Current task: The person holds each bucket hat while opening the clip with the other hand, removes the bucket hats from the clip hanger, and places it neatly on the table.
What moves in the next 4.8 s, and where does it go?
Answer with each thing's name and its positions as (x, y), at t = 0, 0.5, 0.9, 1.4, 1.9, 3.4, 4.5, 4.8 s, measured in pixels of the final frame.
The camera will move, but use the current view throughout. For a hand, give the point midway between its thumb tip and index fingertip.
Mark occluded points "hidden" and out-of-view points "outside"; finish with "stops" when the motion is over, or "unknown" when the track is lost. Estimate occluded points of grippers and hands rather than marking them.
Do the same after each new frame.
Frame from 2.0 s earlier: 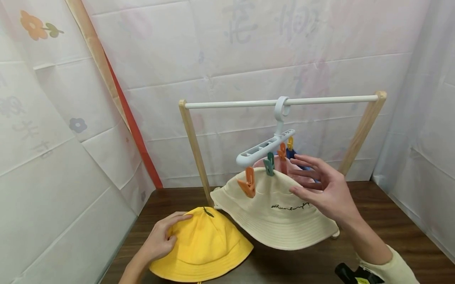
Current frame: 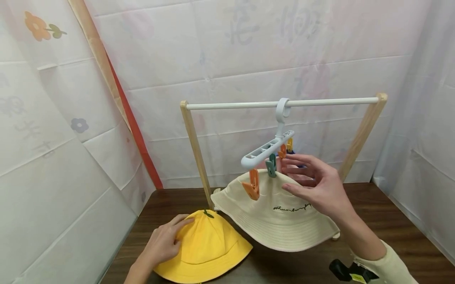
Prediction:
left hand: (179, 231) (180, 234) (179, 235) (179, 235) (181, 242) (182, 243) (183, 243) (183, 238)
right hand: (280, 171) (279, 167) (276, 165) (273, 166) (272, 166) (266, 164) stops

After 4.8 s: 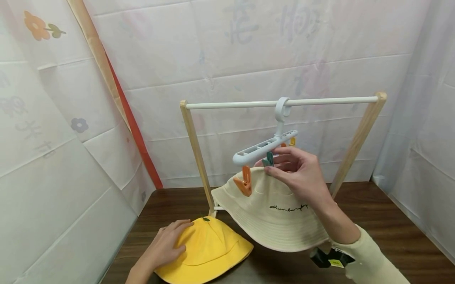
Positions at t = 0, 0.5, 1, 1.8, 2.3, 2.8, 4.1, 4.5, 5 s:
left hand: (183, 237) (187, 226) (191, 220) (194, 213) (197, 210) (200, 208) (201, 197) (203, 195) (209, 194)

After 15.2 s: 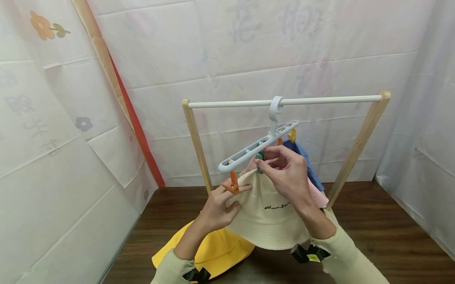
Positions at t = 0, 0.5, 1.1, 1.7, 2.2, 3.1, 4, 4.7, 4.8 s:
cream bucket hat with black lettering: (265, 209) (265, 209) (264, 209) (263, 211) (263, 217) (261, 222) stops
pale blue clip hanger: (263, 144) (263, 144) (263, 144) (263, 144) (263, 142) (260, 141) (256, 139) stops
left hand: (239, 196) (238, 196) (237, 198) (236, 201) (236, 205) (234, 208) stops

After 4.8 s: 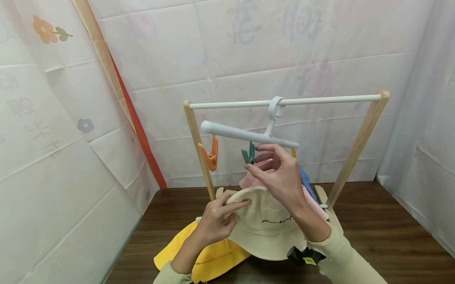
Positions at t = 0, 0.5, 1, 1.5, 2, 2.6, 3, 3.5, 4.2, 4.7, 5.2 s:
cream bucket hat with black lettering: (262, 223) (262, 223) (262, 224) (260, 222) (258, 222) (254, 223) (250, 223) (246, 223) (237, 223) (229, 222) (223, 222)
left hand: (236, 209) (236, 209) (235, 209) (233, 208) (229, 209) (224, 209) (220, 209) (216, 209) (206, 210) (198, 210) (193, 210)
right hand: (245, 159) (244, 162) (245, 165) (248, 165) (251, 169) (257, 171) (261, 170) (266, 170) (271, 168) (274, 168) (279, 166)

